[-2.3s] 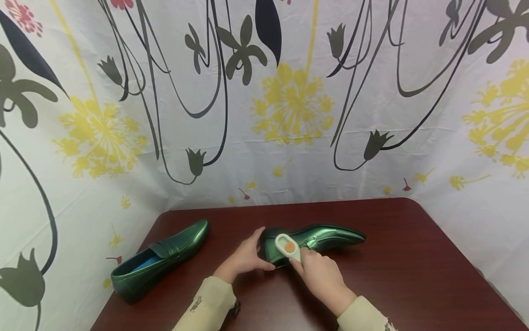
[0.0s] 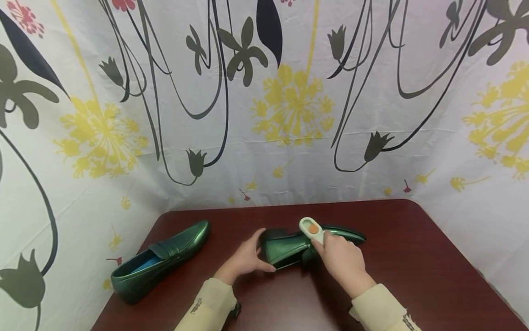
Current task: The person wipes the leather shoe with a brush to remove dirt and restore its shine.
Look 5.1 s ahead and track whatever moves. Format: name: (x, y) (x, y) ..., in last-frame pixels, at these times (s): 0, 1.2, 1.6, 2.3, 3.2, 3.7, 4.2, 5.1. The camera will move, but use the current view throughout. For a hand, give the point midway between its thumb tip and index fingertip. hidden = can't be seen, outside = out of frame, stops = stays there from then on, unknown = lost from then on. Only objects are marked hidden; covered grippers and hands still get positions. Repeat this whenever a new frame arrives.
white shoe brush with orange button: (313, 231) (366, 239) (375, 242) (362, 233) (333, 230) (314, 235) (300, 242) (272, 251)
right hand: (325, 245) (374, 250) (381, 253) (371, 248) (343, 244) (325, 247) (312, 253) (284, 262)

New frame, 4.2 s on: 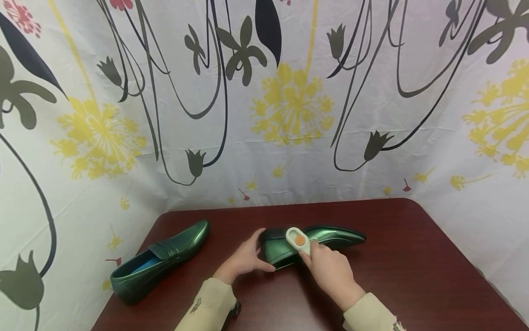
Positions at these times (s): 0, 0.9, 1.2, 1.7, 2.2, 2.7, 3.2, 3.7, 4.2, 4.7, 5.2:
white shoe brush with orange button: (300, 242) (272, 251) (271, 249) (282, 241) (298, 233) (315, 231) (346, 233) (369, 238) (377, 243) (371, 242) (358, 240)
right hand: (312, 252) (284, 262) (284, 260) (295, 253) (311, 247) (327, 246) (355, 246) (376, 253) (385, 258) (378, 255) (365, 255)

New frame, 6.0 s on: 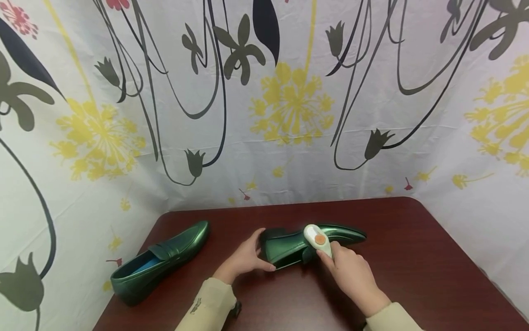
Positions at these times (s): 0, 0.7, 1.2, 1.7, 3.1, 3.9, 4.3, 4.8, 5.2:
white shoe brush with orange button: (319, 240) (286, 251) (270, 252) (272, 242) (332, 229) (368, 235) (370, 236) (371, 240) (374, 242)
green leather loafer: (307, 245) (310, 241) (310, 242) (310, 240) (310, 243) (309, 241) (309, 240) (310, 229) (307, 224)
right hand: (331, 254) (299, 262) (283, 262) (285, 252) (343, 241) (376, 248) (378, 250) (379, 253) (381, 254)

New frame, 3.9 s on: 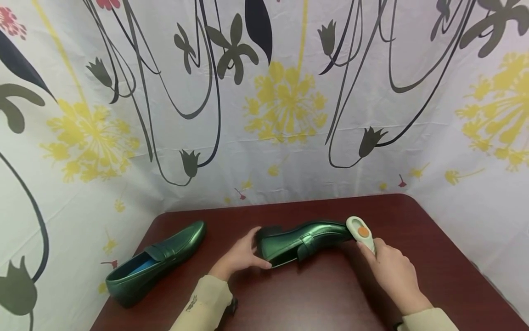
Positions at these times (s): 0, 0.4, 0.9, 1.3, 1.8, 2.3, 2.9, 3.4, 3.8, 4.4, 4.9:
white shoe brush with orange button: (363, 233) (364, 234) (366, 238) (368, 239) (367, 238) (366, 239) (362, 240) (360, 243) (350, 245) (341, 248) (335, 249)
green leather loafer: (304, 239) (304, 238) (304, 228) (302, 223) (301, 219) (302, 215) (306, 208) stops
right hand: (370, 245) (372, 247) (374, 250) (375, 251) (374, 251) (373, 252) (369, 252) (366, 255) (357, 258) (348, 261) (343, 263)

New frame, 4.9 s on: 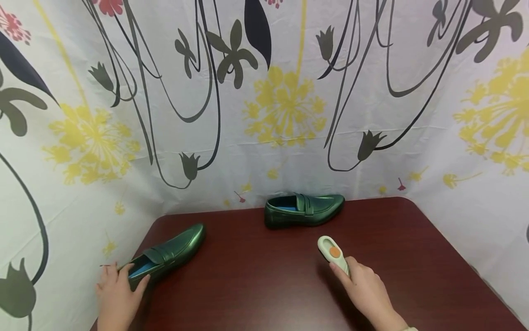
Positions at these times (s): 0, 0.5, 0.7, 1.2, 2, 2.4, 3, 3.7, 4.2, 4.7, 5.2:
white shoe brush with orange button: (334, 252) (332, 254) (332, 253) (332, 253) (333, 255) (334, 255) (331, 254) (327, 252) (310, 251) (298, 252) (286, 253)
green leather loafer: (157, 263) (157, 263) (157, 263) (161, 263) (195, 261) (213, 258) (246, 254) (280, 252) (291, 251) (304, 249) (306, 249)
left hand: (144, 271) (132, 282) (133, 283) (132, 278) (165, 263) (184, 256) (214, 247) (248, 239) (260, 237) (267, 236) (272, 234)
right hand: (341, 266) (339, 267) (339, 266) (339, 266) (340, 267) (341, 267) (338, 265) (334, 263) (317, 262) (307, 265) (293, 265)

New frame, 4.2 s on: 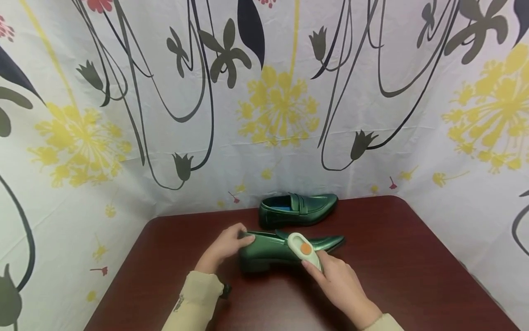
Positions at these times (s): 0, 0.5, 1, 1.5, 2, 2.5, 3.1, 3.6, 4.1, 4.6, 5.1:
white shoe brush with orange button: (305, 250) (293, 251) (280, 253) (276, 248) (260, 247) (261, 249) (271, 248) (280, 247) (288, 247) (295, 248) (302, 247)
green leather loafer: (286, 251) (298, 249) (301, 248) (302, 247) (301, 245) stops
left hand: (255, 237) (262, 236) (267, 233) (265, 234) (267, 244) stops
right hand: (312, 261) (301, 265) (288, 265) (286, 262) (272, 260) (275, 260) (283, 259) (293, 260) (301, 261) (307, 261) (313, 261)

